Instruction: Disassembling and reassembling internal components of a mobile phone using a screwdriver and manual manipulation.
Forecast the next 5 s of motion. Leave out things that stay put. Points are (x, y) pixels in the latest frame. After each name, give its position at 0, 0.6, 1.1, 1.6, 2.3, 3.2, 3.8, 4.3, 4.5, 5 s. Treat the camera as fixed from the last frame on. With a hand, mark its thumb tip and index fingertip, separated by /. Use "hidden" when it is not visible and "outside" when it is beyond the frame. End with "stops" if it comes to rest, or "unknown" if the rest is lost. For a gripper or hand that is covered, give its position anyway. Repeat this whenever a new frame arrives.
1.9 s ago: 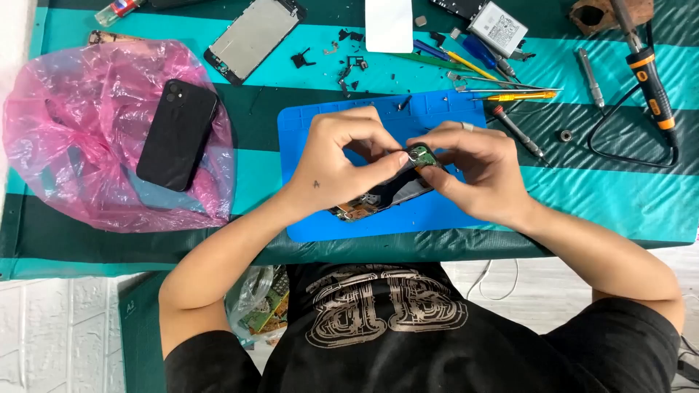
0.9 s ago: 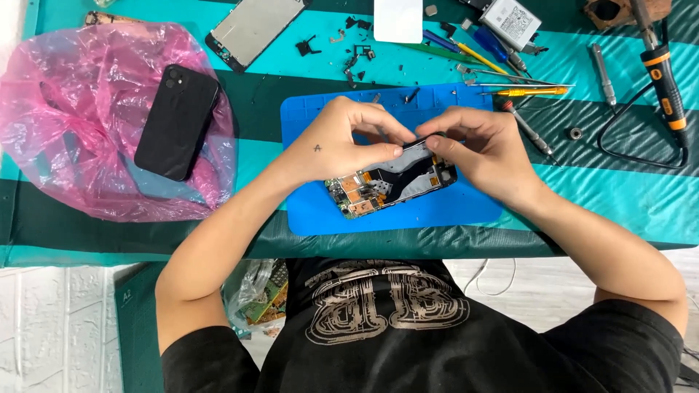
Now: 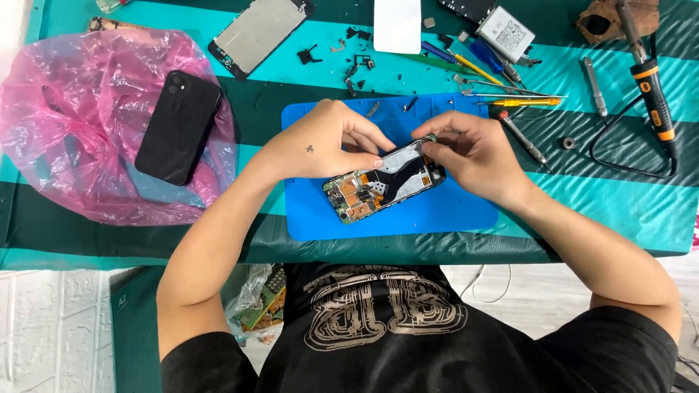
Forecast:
opened phone with exposed circuitry: (384, 181) (383, 185) (379, 184) (381, 186) (380, 177) (384, 196) (377, 191) stops
left hand: (379, 161)/(396, 150) (352, 159)/(373, 161) (346, 161)/(367, 161) (346, 170)/(360, 168) (367, 131)/(369, 115) (374, 140)/(386, 122) (362, 97)/(358, 89) (379, 107)/(383, 97) (377, 108)/(378, 100) (384, 112)/(376, 111)
right hand: (429, 150)/(414, 136) (428, 146)/(414, 136) (428, 148)/(409, 131) (431, 159)/(409, 135) (425, 178)/(400, 155) (427, 137)/(424, 142) (437, 125)/(437, 123) (449, 116)/(450, 116) (442, 119)/(444, 119) (436, 126)/(438, 113)

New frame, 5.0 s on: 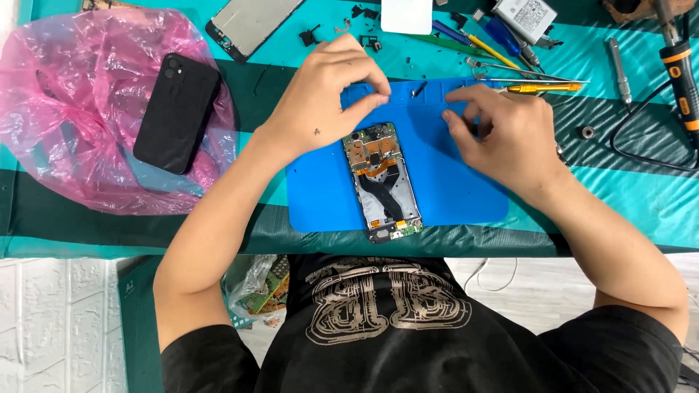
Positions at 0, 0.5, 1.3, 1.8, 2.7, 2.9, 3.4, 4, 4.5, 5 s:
small metal bracket: (388, 96) (420, 135) (423, 141) (430, 140) (389, 157) (387, 156) (386, 158) (386, 157) (385, 159) hidden
left hand: (391, 98)/(382, 98) (417, 141)/(412, 142) (420, 143)/(421, 136) (421, 135)/(423, 144) (376, 163)/(364, 165) (373, 160)/(357, 163) (372, 163)/(366, 169) stops
right hand: (447, 113)/(448, 100) (422, 150)/(426, 139) (424, 152)/(425, 149) (419, 156)/(426, 130) (400, 156)/(396, 154) (394, 156)/(394, 152) (395, 154)/(394, 154) (400, 159)/(390, 152) (395, 157)/(391, 159) (395, 155)/(393, 160)

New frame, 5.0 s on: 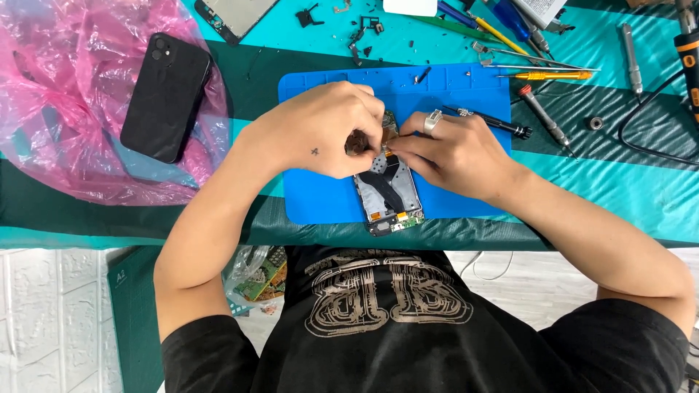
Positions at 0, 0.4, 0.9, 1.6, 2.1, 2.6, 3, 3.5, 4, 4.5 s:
black precision screwdriver: (490, 121) (490, 121) (490, 121) (490, 121) (497, 122) (479, 84) (465, 84) (464, 83) (464, 91) (464, 95)
left hand: (371, 154)/(367, 163) (371, 154)/(366, 163) (370, 154)/(367, 163) (363, 152)/(365, 163) (373, 151)/(392, 158) (370, 150)/(390, 158) (381, 145)/(369, 155) (379, 85)/(377, 89) (397, 93)/(389, 75) (395, 90)/(390, 86)
right hand: (397, 146)/(394, 151) (394, 150)/(392, 153) (411, 149)/(394, 161) (470, 100)/(447, 92) (483, 133)/(493, 118) (452, 87)/(453, 77) (435, 91)/(435, 74) (436, 89)/(436, 72) (437, 96)/(437, 80) (437, 100)/(438, 84)

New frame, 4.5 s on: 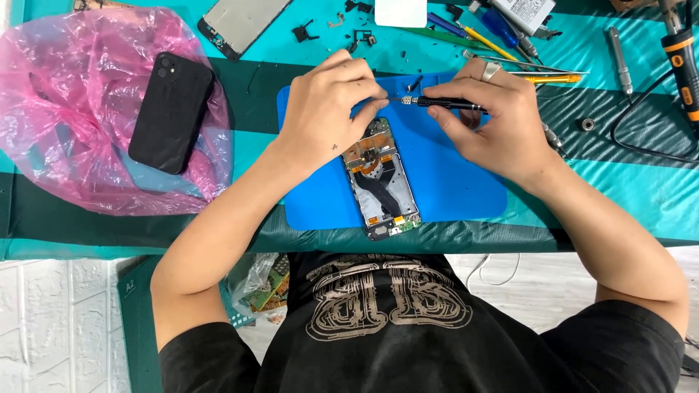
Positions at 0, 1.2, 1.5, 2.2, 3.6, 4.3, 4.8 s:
black precision screwdriver: (442, 103) (442, 106) (443, 107) (445, 108) (435, 141) (425, 149) hidden
left hand: (387, 99)/(382, 96) (391, 103)/(383, 102) (388, 99)/(383, 101) (391, 102)/(384, 103) (378, 138)/(394, 153) (381, 144)/(395, 155) (383, 152)/(391, 156)
right hand: (426, 107)/(426, 93) (426, 111)/(423, 99) (426, 112)/(425, 99) (426, 113)/(426, 100) (415, 145)/(417, 120) (409, 151)/(404, 131) (404, 159)/(391, 145)

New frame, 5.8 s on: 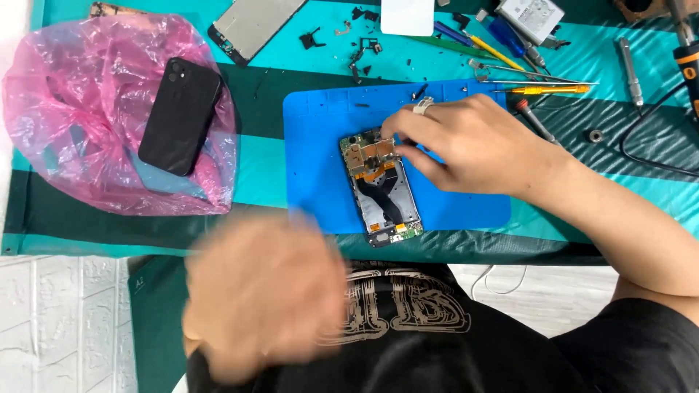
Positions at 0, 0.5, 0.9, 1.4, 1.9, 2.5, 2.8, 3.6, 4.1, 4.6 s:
opened phone with exposed circuitry: (381, 187) (381, 187) (381, 187) (384, 189) (382, 174) (379, 154) stops
right hand: (401, 148)/(389, 137) (402, 148)/(385, 132) (401, 149)/(389, 133) (414, 154)/(378, 133) (417, 144)/(385, 117) (418, 123)/(393, 93) stops

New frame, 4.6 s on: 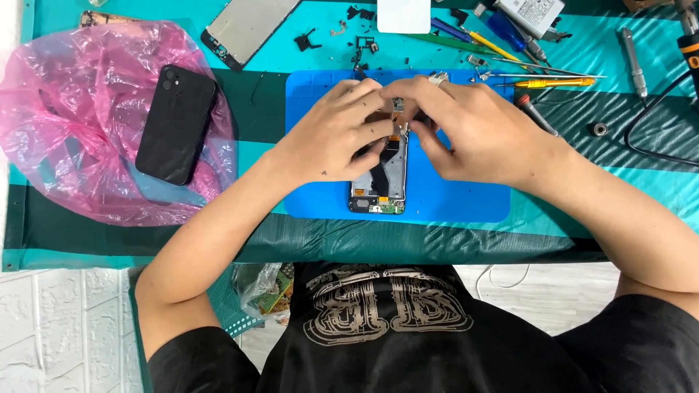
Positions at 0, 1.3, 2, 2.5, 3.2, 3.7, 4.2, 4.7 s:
right hand: (416, 127)/(386, 97) (406, 127)/(388, 97) (405, 126)/(386, 99) (404, 126)/(388, 96) (402, 123)/(384, 104) (401, 127)/(390, 89) stops

